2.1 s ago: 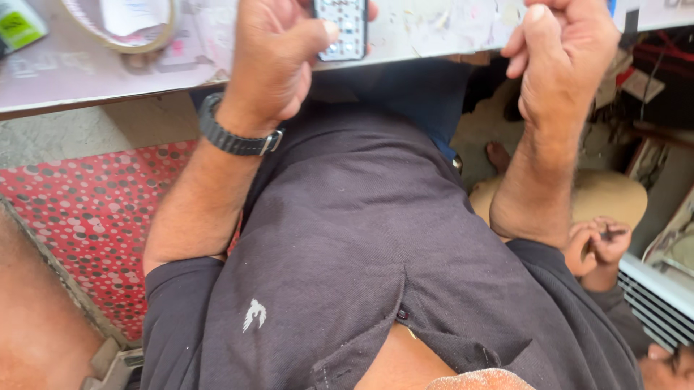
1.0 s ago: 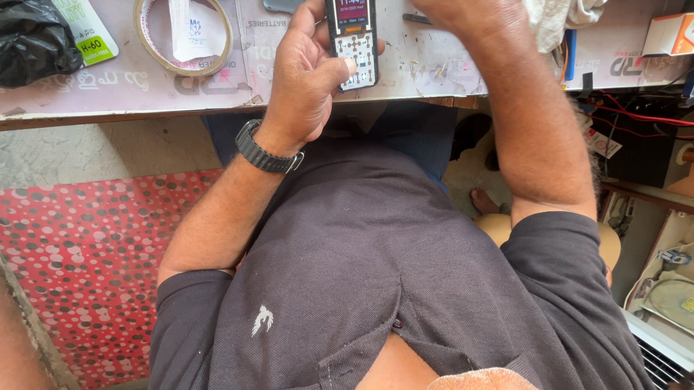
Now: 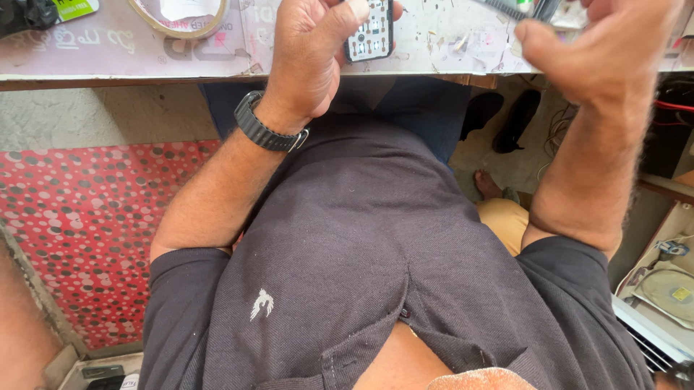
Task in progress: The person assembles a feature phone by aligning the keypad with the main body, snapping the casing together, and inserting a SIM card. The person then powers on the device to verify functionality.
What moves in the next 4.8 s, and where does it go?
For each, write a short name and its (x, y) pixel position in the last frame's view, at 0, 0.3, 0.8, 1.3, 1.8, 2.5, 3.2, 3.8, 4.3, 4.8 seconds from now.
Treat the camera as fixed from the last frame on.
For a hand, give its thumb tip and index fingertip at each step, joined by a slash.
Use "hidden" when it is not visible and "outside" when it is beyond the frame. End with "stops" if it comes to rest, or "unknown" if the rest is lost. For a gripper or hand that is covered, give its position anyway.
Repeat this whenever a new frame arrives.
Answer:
feature phone body with exposed keypad board: (369, 19) (364, 31) (352, 34) (362, 35) (368, 37) (388, 39) (406, 34) (412, 30) (418, 29) (418, 28)
grey phone front casing with keypad: hidden (467, 35) (435, 45) (448, 53) (474, 45) (479, 40) (480, 28) (483, 16) (465, 19) (458, 19)
left hand: (359, 9)/outside (373, 14)/(379, 7) (382, 25)/(376, 15) (386, 34)/(382, 20) outside/(375, 4) (353, 20)/outside (377, 23)/(408, 13) (394, 23)/(415, 5) (403, 26)/(417, 9) (406, 25)/(419, 9)

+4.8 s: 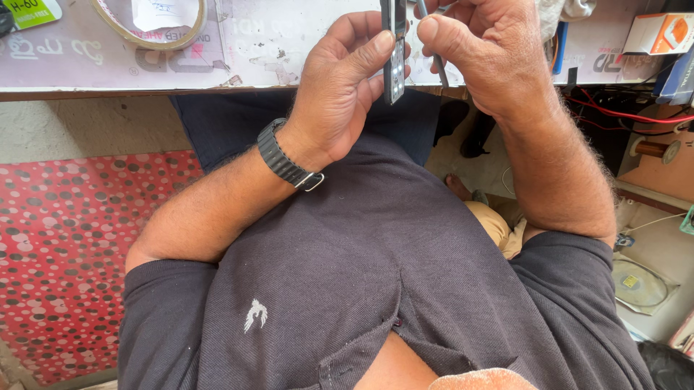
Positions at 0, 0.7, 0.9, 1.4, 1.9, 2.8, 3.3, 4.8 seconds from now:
grey phone front casing with keypad: (432, 35) (419, 38) (419, 37) (413, 35) (415, 31) (411, 35) (409, 39) (391, 37)
left hand: (382, 39)/(393, 23) (385, 40)/(394, 23) (384, 41)/(394, 23) (385, 41)/(394, 25) (387, 40)/(395, 21) (388, 42)/(394, 23) (389, 43)/(396, 21) (382, 51)/(376, 26)
right hand: (427, 28)/(424, 5) (414, 36)/(418, 12) (413, 36)/(417, 9) (409, 39)/(414, 4) (406, 40)/(414, 3) (405, 56)/(416, 2) (402, 62)/(418, 5) (383, 71)/(388, 68)

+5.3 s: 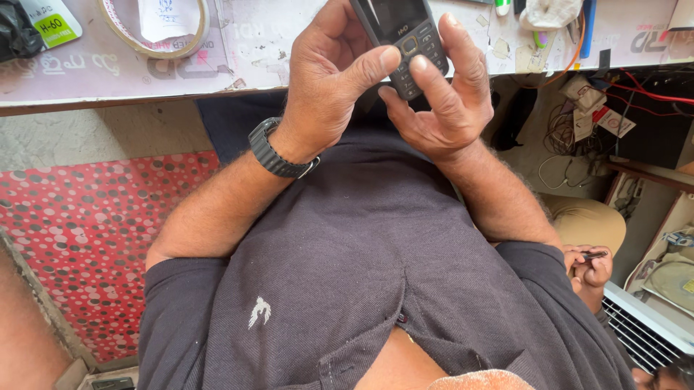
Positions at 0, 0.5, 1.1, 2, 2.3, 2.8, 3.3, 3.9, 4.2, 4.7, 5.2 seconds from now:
feature phone body with exposed keypad board: (399, 39) (403, 55) (406, 86) (407, 77) (404, 73) (406, 69) (407, 68) (404, 72) (404, 74) (393, 87) (396, 88)
grey phone front casing with keypad: (403, 32) (407, 51) (410, 84) (411, 75) (408, 70) (410, 67) (411, 65) (408, 71) (410, 71) (417, 67) (425, 66)
left hand: (392, 60)/(386, 29) (395, 95)/(388, 5) (393, 125)/(403, 43) (393, 120)/(398, 40) (390, 114)/(394, 35) (392, 109)/(397, 34) (389, 106)/(392, 33) (389, 113)/(400, 36) (389, 113)/(398, 34) (385, 112)/(396, 32) (382, 111)/(394, 28)
right hand: (382, 81)/(416, 61) (397, 102)/(442, 67) (410, 118)/(444, 91) (408, 126)/(446, 84) (407, 132)/(442, 81) (415, 125)/(447, 73) (414, 120)/(454, 70) (409, 120)/(450, 79) (414, 121)/(453, 77) (432, 124)/(462, 65) (449, 129)/(469, 65)

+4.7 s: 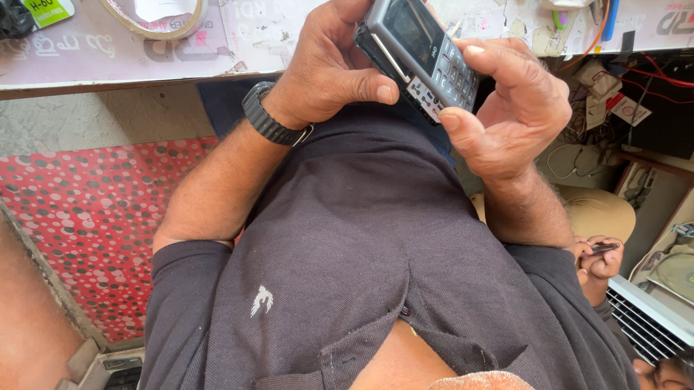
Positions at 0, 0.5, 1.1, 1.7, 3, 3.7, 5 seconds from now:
feature phone body with exposed keypad board: (401, 71) (404, 72) (417, 65) (417, 66) (417, 70) (385, 61) (390, 50)
grey phone front casing with keypad: (427, 50) (435, 48) (452, 40) (450, 34) (443, 39) (490, 9) (468, 17)
left hand: (392, 98)/(406, 11) (389, 97)/(403, 7) (395, 100)/(417, 12) (398, 102)/(422, 17) (398, 105)/(422, 19) (366, 103)/(391, 16) (366, 86)/(388, 18)
right hand: (441, 110)/(475, 48) (459, 116)/(482, 48) (488, 92)/(491, 12) (485, 86)/(490, 6) (481, 95)/(496, 5) (469, 12)/(516, 4) (392, 112)/(431, 58)

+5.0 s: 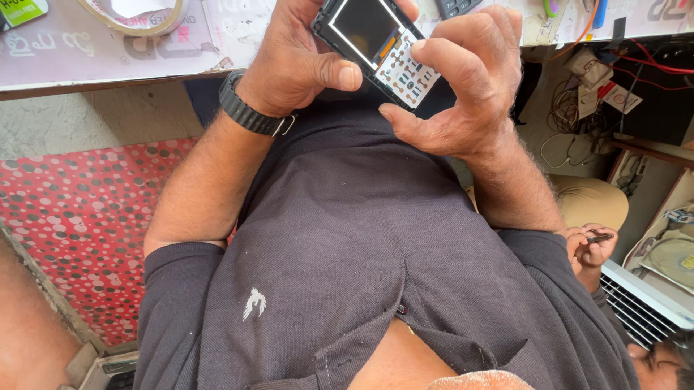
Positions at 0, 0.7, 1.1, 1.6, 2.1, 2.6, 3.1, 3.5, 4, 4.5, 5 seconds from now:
feature phone body with exposed keypad board: (380, 42) (383, 45) (382, 46) (382, 46) (385, 44) (386, 43) (388, 43) (387, 44) (393, 37) (371, 33) (369, 41)
left hand: (356, 80)/(376, 9) (361, 83)/(381, 10) (361, 84)/(381, 12) (360, 83)/(381, 12) (361, 81)/(382, 12) (363, 80)/(381, 15) (363, 79)/(381, 12) (359, 76)/(372, 4) (359, 32)/(390, 15) (369, 46)/(388, 30) (360, 59)/(379, 17)
right hand: (384, 106)/(421, 50) (380, 99)/(421, 52) (381, 99)/(429, 50) (383, 99)/(433, 48) (387, 94)/(440, 41) (385, 96)/(427, 29) (395, 99)/(418, 32) (388, 97)/(418, 29) (361, 101)/(425, 22) (356, 97)/(424, 21) (409, 53)/(434, 25)

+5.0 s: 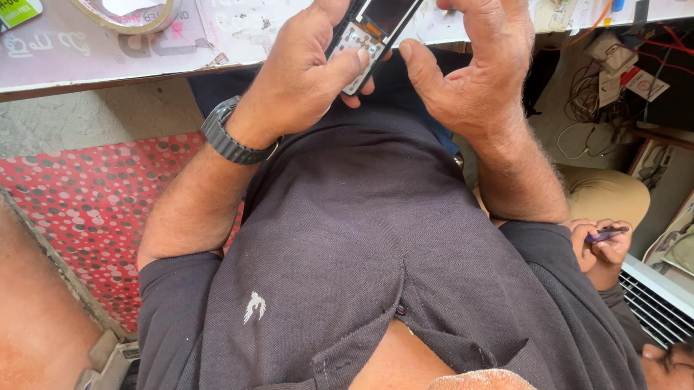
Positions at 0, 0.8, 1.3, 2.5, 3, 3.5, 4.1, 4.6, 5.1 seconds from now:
left hand: (361, 50)/(380, 6) (362, 46)/outside (365, 45)/(381, 18) (365, 42)/(378, 29) (367, 41)/(381, 26) (364, 40)/(380, 34) (364, 39)/(380, 30) (367, 37)/(382, 32) (366, 38)/(381, 35)
right hand: (412, 43)/(437, 13) (390, 44)/(435, 7) (401, 47)/(441, 16) (393, 49)/(438, 15) (394, 45)/(439, 20) (397, 46)/(439, 15) (396, 44)/(440, 17) (391, 41)/outside (394, 38)/outside

